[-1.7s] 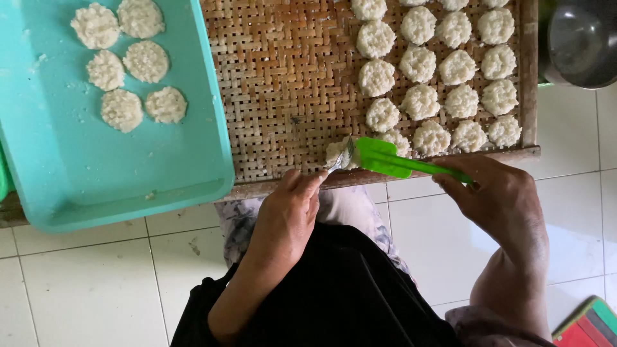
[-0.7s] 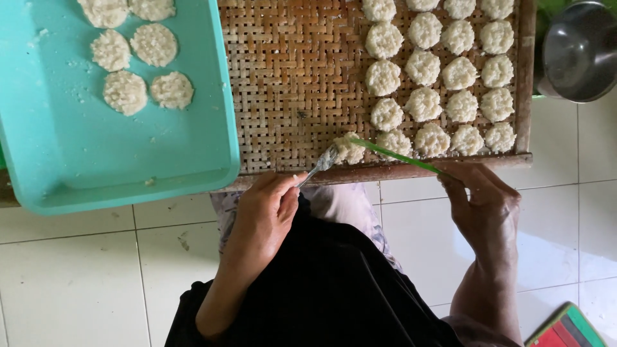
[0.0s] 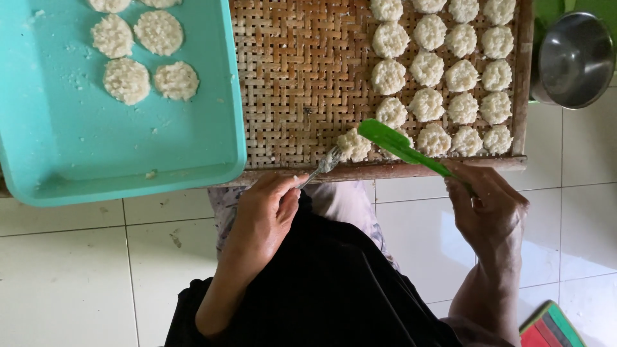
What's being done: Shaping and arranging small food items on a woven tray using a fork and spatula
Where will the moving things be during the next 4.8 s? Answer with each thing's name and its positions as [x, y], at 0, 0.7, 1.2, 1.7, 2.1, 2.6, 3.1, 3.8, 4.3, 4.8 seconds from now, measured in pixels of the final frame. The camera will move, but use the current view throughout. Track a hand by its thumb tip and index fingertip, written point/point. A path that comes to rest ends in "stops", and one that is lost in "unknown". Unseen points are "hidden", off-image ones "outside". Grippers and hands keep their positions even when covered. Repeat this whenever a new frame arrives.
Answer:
metal fork: [319, 170] [309, 168] [326, 163] [324, 163] [314, 164] [306, 164] [301, 167] [316, 166] [330, 168] [330, 170]
green plastic spatula: [407, 152] [387, 170] [397, 156] [410, 151] [407, 128] [400, 136] [389, 140] [419, 146] [404, 150] [403, 162]
white rice patty: [354, 146] [356, 143] [359, 143] [360, 141] [357, 142] [359, 143] [356, 145] [359, 144] [365, 145] [366, 143]
left hand: [295, 197]/[305, 176] [290, 194]/[296, 172] [303, 191]/[311, 169] [300, 192]/[309, 170] [291, 193]/[298, 171] [285, 192]/[292, 171] [280, 195]/[287, 174] [295, 193]/[302, 172] [304, 200]/[315, 177] [305, 197]/[315, 177]
right hand: [448, 178]/[451, 163] [433, 193]/[430, 180] [445, 180]/[441, 166] [463, 178]/[460, 167] [455, 146]/[445, 137] [451, 151]/[438, 143] [428, 153]/[417, 154] [486, 176]/[477, 167] [457, 173]/[451, 167] [455, 183]/[450, 172]

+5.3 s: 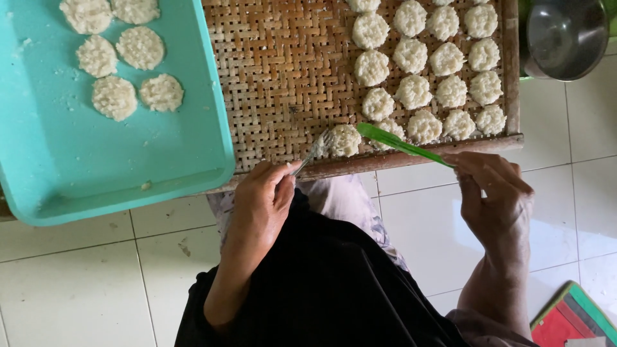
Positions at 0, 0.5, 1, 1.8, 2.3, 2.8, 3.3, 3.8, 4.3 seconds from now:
metal fork: [309, 157] [315, 161] [311, 157] [299, 156] [289, 155] [284, 157] [284, 157] [288, 158] [301, 163]
green plastic spatula: [403, 146] [389, 150] [403, 151] [393, 122] [378, 134] [376, 131] [376, 146] [378, 150] [397, 150]
left hand: [294, 185]/[299, 163] [296, 189]/[302, 169] [295, 187]/[301, 164] [283, 182]/[288, 159] [275, 187]/[278, 164] [269, 185]/[273, 162] [270, 186]/[274, 165] [272, 187]/[276, 167] [283, 188]/[288, 168]
right hand: [462, 168]/[453, 157] [440, 167]/[435, 159] [466, 174]/[457, 163] [447, 135]/[435, 134] [417, 149]/[405, 153] [440, 140]/[394, 139] [429, 159]/[414, 147] [428, 161]/[419, 156] [449, 163]/[436, 162]

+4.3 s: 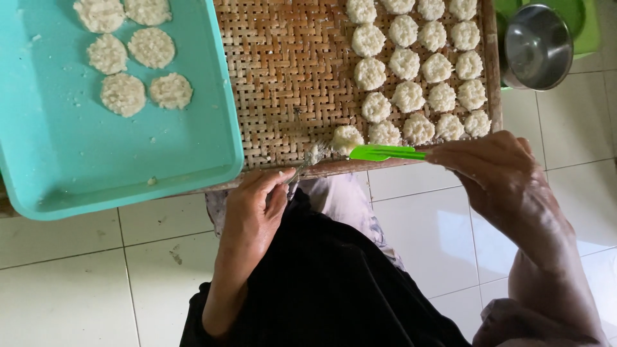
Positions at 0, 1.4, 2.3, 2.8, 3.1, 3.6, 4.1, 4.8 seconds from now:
metal fork: [304, 166] [342, 166] [351, 176] [325, 164] [319, 166] [319, 167] [307, 169] [313, 165]
green plastic spatula: [395, 152] [386, 152] [383, 164] [392, 175] [396, 171] [356, 179] [378, 162] [329, 183]
left hand: [287, 190]/[291, 170] [314, 187]/[330, 174] [319, 201]/[332, 184] [301, 190]/[312, 171] [302, 193]/[307, 177] [302, 189]/[310, 171] [289, 197]/[296, 181] [299, 204]/[309, 194]
right hand: [445, 163]/[432, 162] [430, 173]/[418, 163] [419, 180]/[412, 177] [432, 185]/[427, 189] [426, 196]/[427, 181] [399, 201]/[391, 193] [409, 184]/[403, 175] [365, 213]/[362, 203]

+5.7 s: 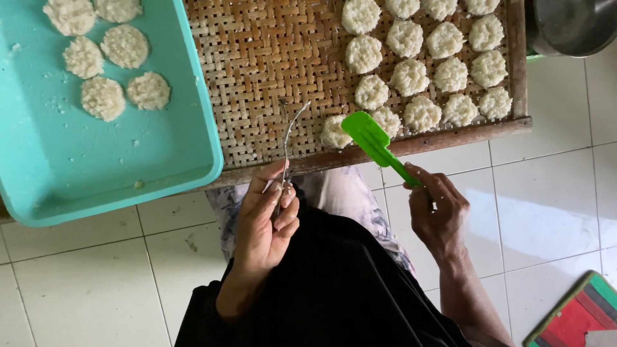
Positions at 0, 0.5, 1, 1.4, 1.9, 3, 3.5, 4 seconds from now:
metal fork: [286, 147] [302, 161] [317, 169] [311, 166] [286, 160] [73, 175] [67, 164] [69, 161]
green plastic spatula: [385, 154] [390, 154] [391, 156] [407, 151] [400, 155] [176, 38] [179, 60] [128, 32]
white rice patty: [148, 91] [148, 91] [148, 91] [148, 91] [148, 91] [148, 91] [148, 91] [113, 84]
left hand: [277, 186]/[282, 162] [289, 189]/[294, 167] [296, 193]/[305, 177] [289, 191]/[299, 177] [267, 191]/[276, 174] [87, 211]/[80, 190] [84, 198]/[74, 179] [89, 196]/[80, 178]
right hand: [420, 184]/[407, 166] [430, 183]/[416, 167] [433, 185]/[417, 170] [450, 185]/[435, 168] [439, 187]/[426, 170] [202, 12]/[197, 11] [212, 37]/[181, 46] outside

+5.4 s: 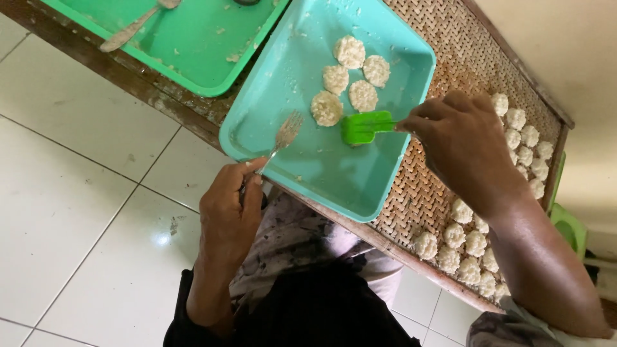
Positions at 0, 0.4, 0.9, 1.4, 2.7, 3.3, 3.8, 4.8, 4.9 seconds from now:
metal fork: [277, 148] [277, 149] [278, 150] [291, 155] [292, 147] [238, 118] [241, 122] [288, 127] [328, 138]
green plastic spatula: [381, 125] [396, 130] [391, 127] [410, 104] [370, 118] [320, 148] [312, 155] [471, 215] [479, 238]
white rice patty: [353, 135] [358, 133] [356, 131] [359, 133] [343, 141] [294, 177] [289, 187] [441, 207] [454, 220]
left hand: [257, 180]/[265, 164] [258, 180]/[264, 163] [257, 183]/[263, 166] [268, 185]/[276, 169] [268, 178]/[276, 159] [222, 156]/[227, 135] [225, 160]/[229, 140] [267, 160]/[271, 142] [308, 167]/[311, 150]
right hand: [424, 130]/[401, 123] [438, 129]/[425, 131] [423, 136]/[408, 127] [454, 97]/[440, 94] [400, 87]/[386, 87] [348, 110]/[330, 120] [330, 121]/[318, 127] [506, 221]/[494, 213] [517, 255]/[500, 248]

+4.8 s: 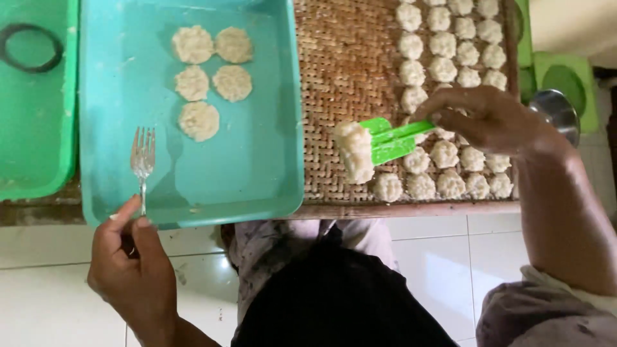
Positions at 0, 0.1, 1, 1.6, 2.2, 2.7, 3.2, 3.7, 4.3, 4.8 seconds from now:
metal fork: [143, 179] [180, 168] [376, 177] [369, 180] [360, 190] [365, 187] [358, 177] [365, 175] [354, 175] [361, 174]
green plastic spatula: [397, 136] [430, 148] [418, 175] [414, 184] [416, 180] [416, 182] [413, 182] [422, 182] [437, 162] [431, 169]
white rice patty: [354, 151] [390, 148] [380, 150] [377, 157] [379, 156] [381, 158] [376, 156] [378, 155] [384, 155] [384, 155]
left hand: [140, 225]/[137, 205] [176, 210]/[169, 192] [355, 196]/[366, 183] [347, 197]/[358, 185] [340, 203]/[349, 195] [343, 200]/[350, 193] [331, 192]/[345, 181] [340, 189]/[357, 179] [331, 194]/[339, 182] [340, 189]/[350, 179]
right hand: [437, 121]/[418, 121] [477, 145]/[458, 146] [429, 189]/[424, 175] [429, 203]/[428, 190] [435, 199]/[428, 189] [432, 201]/[432, 193] [433, 203]/[431, 190] [443, 200]/[441, 187] [458, 183]/[458, 173] [456, 192]/[452, 182]

